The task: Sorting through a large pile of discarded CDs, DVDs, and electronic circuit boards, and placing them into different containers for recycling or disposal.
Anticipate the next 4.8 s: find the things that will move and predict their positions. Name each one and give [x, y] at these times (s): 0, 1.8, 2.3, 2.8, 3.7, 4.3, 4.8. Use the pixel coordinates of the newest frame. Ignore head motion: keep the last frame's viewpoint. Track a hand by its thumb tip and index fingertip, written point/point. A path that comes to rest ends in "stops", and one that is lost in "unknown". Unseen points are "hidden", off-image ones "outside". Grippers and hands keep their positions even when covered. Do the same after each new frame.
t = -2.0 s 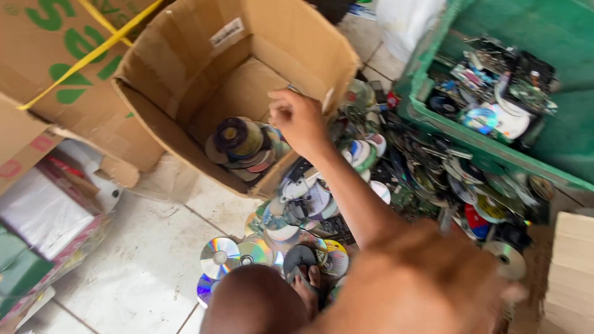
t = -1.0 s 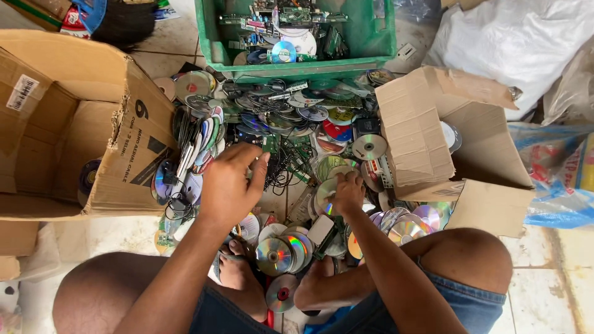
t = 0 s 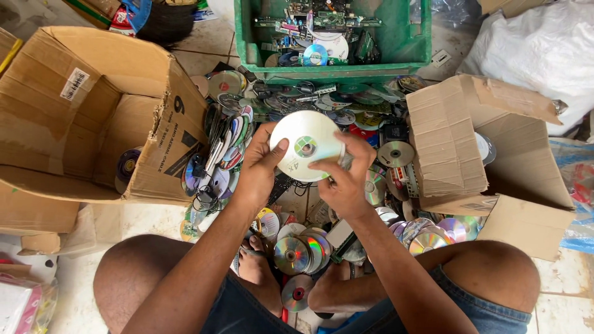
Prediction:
pale disc with green center: [305, 146] [142, 155] [134, 166] [134, 166] hidden hidden hidden
white CD-R with handwriting: hidden hidden hidden hidden [355, 185] [343, 162] [325, 170]
right hand: [321, 161]/[315, 167] [142, 143]/[138, 141] [124, 119]/[100, 105] [317, 207]/[316, 207] [347, 200]/[356, 187] [362, 170]/[362, 159] [346, 176]/[342, 168]

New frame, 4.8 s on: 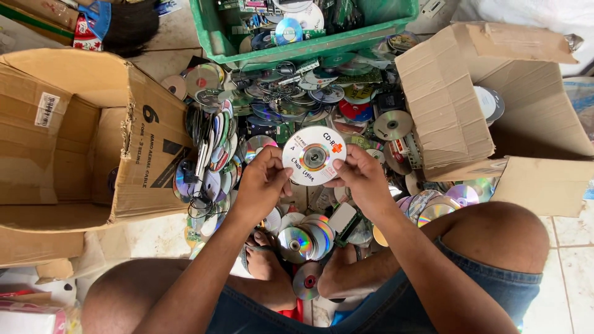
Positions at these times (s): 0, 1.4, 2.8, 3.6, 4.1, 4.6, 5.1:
white CD-R with handwriting: [315, 156] [377, 110] [478, 100] stops
left hand: [289, 168]/[286, 168] [284, 172]/[284, 163] [296, 219]/[300, 201] [231, 178]/[228, 156] [213, 163]/[222, 147] [193, 163]/[206, 150] [227, 192]/[233, 156]
right hand: [335, 160]/[331, 152] [400, 128]/[398, 120] [524, 79]/[524, 65] [331, 109]/[319, 93] [327, 127]/[324, 120] [338, 135]/[336, 128] [339, 98]/[336, 100]

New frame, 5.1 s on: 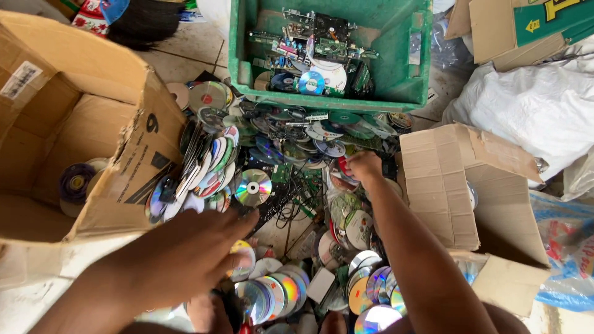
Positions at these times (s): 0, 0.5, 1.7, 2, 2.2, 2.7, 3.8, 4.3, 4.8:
large green circuit board: hidden hidden [324, 171] [312, 185] [305, 188] [333, 175] [351, 197] [346, 192] [345, 191]
left hand: [249, 262]/[261, 218] [225, 268]/[241, 240] [351, 199]/[316, 171] [290, 179]/[284, 182] [261, 176]/[269, 179] [248, 171]/[263, 168] [273, 168]/[270, 162] [258, 169]/[258, 159] [264, 165]/[251, 147]
right hand: [348, 162]/[345, 163] [357, 148]/[353, 147] [329, 217]/[327, 215] [322, 220]/[318, 211] [367, 191]/[367, 168] [406, 164]/[392, 152] [410, 159]/[394, 148] [411, 161]/[395, 151] [409, 164]/[392, 155]

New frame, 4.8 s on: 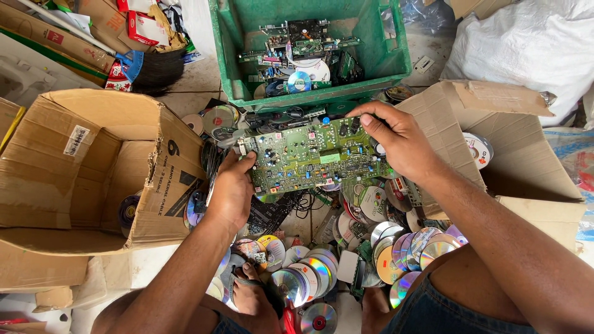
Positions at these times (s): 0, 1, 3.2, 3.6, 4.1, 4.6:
large green circuit board: [316, 155] [313, 155] [296, 38] stops
colorful cartoon disc: hidden hidden hidden [453, 259] [453, 259] [431, 263]
left hand: [252, 152]/[243, 142] [247, 150]/[246, 144] [324, 236]/[333, 217] [338, 273]/[341, 230] [355, 271]/[355, 234] [343, 259]/[342, 238]
right hand: [366, 119]/[351, 116] [360, 114]/[349, 104] [342, 83]/[349, 73] [422, 216]/[406, 202] [478, 274]/[456, 264] [430, 273]/[449, 252]

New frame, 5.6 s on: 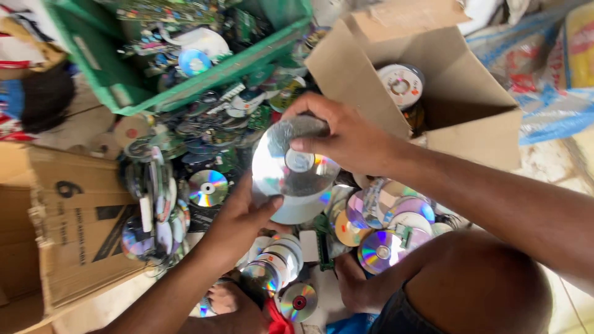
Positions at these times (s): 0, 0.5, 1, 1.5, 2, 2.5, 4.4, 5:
colorful cartoon disc: [297, 162] [175, 184] [158, 232] [156, 233] [174, 202] [197, 199] [398, 77] [400, 79]
left hand: [279, 197]/[270, 163] [166, 188]/[163, 167] [58, 223]/[127, 179] [64, 214]/[138, 175] [117, 202]/[142, 162] [154, 196]/[172, 176] unknown
right hand: [293, 144]/[286, 115] [186, 186]/[164, 161] [172, 261]/[154, 268] [180, 289]/[143, 195] [224, 227]/[167, 152] [234, 228]/[176, 152] [392, 104]/[414, 69] [415, 86]/[421, 72]

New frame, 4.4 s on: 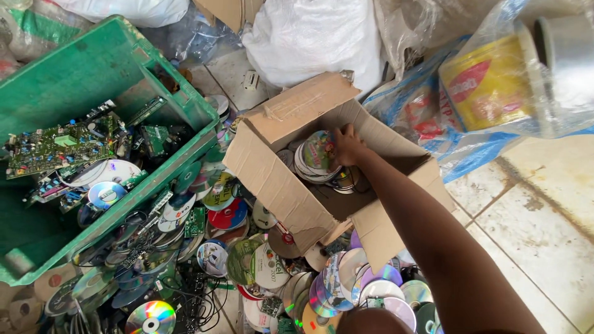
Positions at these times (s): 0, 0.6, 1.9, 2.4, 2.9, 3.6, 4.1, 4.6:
colorful cartoon disc: [321, 151] [319, 163] stops
small green circuit board: [195, 222] [195, 222] [195, 222] [195, 222] [195, 222] [188, 228] [139, 287] outside
right hand: [326, 175]/[336, 135] [338, 162]/[339, 144] outside outside [224, 286]/[222, 289] [195, 236]/[194, 229] [190, 222]/[183, 226] outside

